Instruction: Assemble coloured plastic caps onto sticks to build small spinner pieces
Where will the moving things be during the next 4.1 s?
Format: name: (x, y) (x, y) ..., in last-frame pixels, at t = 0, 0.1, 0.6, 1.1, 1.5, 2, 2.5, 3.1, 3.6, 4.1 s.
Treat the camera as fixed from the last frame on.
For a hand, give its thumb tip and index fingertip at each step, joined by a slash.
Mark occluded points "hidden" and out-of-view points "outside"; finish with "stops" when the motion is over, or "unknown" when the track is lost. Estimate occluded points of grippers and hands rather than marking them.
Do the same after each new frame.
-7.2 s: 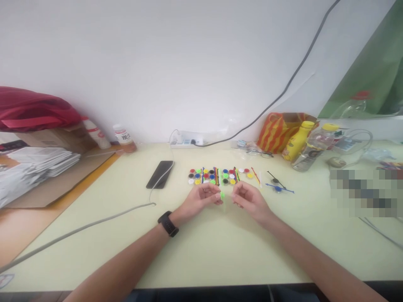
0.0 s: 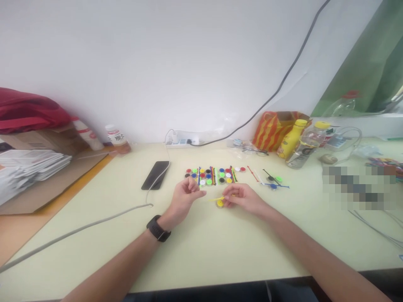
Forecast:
yellow plastic cap: (220, 203) (219, 204) (217, 204) (217, 205) (217, 202) (216, 202) (216, 202) (221, 216) (222, 194) (217, 194)
yellow plastic stick: (222, 198) (221, 199) (213, 201) (211, 204) (209, 204) (214, 200) (214, 200) (216, 213) (221, 193) (217, 194)
left hand: (207, 193)/(190, 191) (206, 193)/(190, 191) (220, 210)/(220, 201) (218, 207)/(220, 204) (217, 205)/(218, 206) (217, 206)/(217, 200) (207, 191)/(210, 188) (208, 192)/(211, 190) (217, 198)/(221, 191) (216, 196)/(217, 192)
right hand: (224, 197)/(224, 197) (223, 196)/(223, 197) (220, 201)/(221, 198) (216, 201)/(221, 198) (221, 199)/(223, 196) (222, 197)/(222, 194) (231, 186)/(231, 197) (222, 216)/(223, 208) (224, 198)/(220, 194) (226, 198)/(221, 187)

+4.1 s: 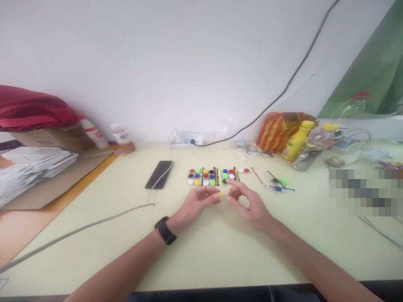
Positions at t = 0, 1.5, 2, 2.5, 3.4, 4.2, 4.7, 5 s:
yellow plastic stick: (222, 195) (220, 195) (222, 199) (221, 197) (223, 198) (223, 199) (222, 205) (222, 204)
right hand: (231, 200)/(225, 188) (234, 192)/(238, 201) (227, 200)/(227, 186) (230, 196)/(228, 194) (227, 200)/(228, 186) (225, 200)/(230, 199) (232, 197)/(232, 199) (232, 192)/(234, 197)

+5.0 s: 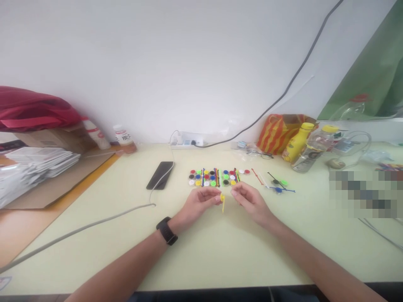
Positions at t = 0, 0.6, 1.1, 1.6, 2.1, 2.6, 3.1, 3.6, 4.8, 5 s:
yellow plastic cap: (222, 197) (222, 197) (223, 198) (224, 201) (242, 184) (289, 169) (276, 177) hidden (285, 180) (285, 180)
yellow plastic stick: (224, 204) (223, 200) (224, 203) (225, 201) (247, 183) (288, 167) (275, 176) hidden (283, 180) (283, 180)
white plastic stick: (263, 180) (263, 180) (263, 180) (263, 180) (263, 180) (263, 180) (263, 180) (263, 179) (248, 176) (248, 176)
left hand: (222, 199)/(222, 195) (221, 199)/(222, 195) (222, 200)/(222, 195) (226, 206)/(227, 198) (225, 206)/(222, 197) (224, 203)/(224, 202) (225, 207)/(223, 201) (222, 208)/(220, 199) (221, 203)/(219, 200) (220, 204)/(218, 200)
right hand: (233, 193)/(235, 197) (232, 199)/(227, 184) (228, 199)/(234, 201) (222, 204)/(224, 195) (241, 187)/(241, 182) (289, 171)/(287, 169) (268, 174)/(269, 177) (264, 174)/(265, 179) (252, 179)/(246, 177) (253, 181)/(247, 174)

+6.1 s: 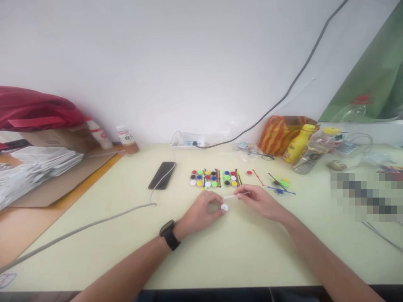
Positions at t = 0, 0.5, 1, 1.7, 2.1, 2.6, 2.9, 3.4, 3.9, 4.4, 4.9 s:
white plastic cap: (224, 207) (221, 200) (223, 201) (223, 203) (226, 199) (225, 197) (226, 199) (225, 198) stops
white plastic stick: (231, 197) (217, 205) (218, 203) (226, 198) (225, 206) (226, 203) (225, 200) (226, 206) (227, 206) (226, 200) (225, 198)
left hand: (227, 211)/(224, 208) (227, 207)/(227, 200) (225, 205)/(227, 200) (224, 207)/(228, 198) (225, 201)/(224, 196) stops
right hand: (239, 196)/(235, 199) (228, 201)/(224, 197) (228, 203)/(226, 202) (230, 202)/(226, 197) (237, 195)/(231, 187) (238, 194)/(249, 216) (229, 201)/(231, 199) (235, 196)/(234, 179) (231, 201)/(236, 204) (231, 198)/(231, 186) (235, 201)/(242, 212)

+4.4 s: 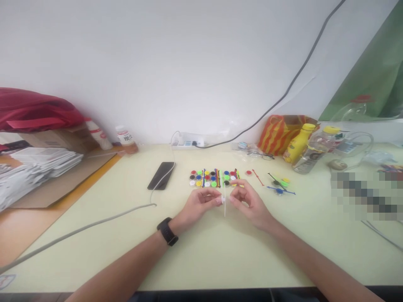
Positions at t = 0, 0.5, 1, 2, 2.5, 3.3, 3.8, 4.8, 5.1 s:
right hand: (230, 198)/(230, 186) (234, 202)/(241, 213) (228, 202)/(227, 192) (226, 204)/(228, 198) (234, 199)/(242, 213) (224, 206)/(228, 201) (226, 203)/(226, 202) (224, 204)/(224, 205) (227, 200)/(227, 199)

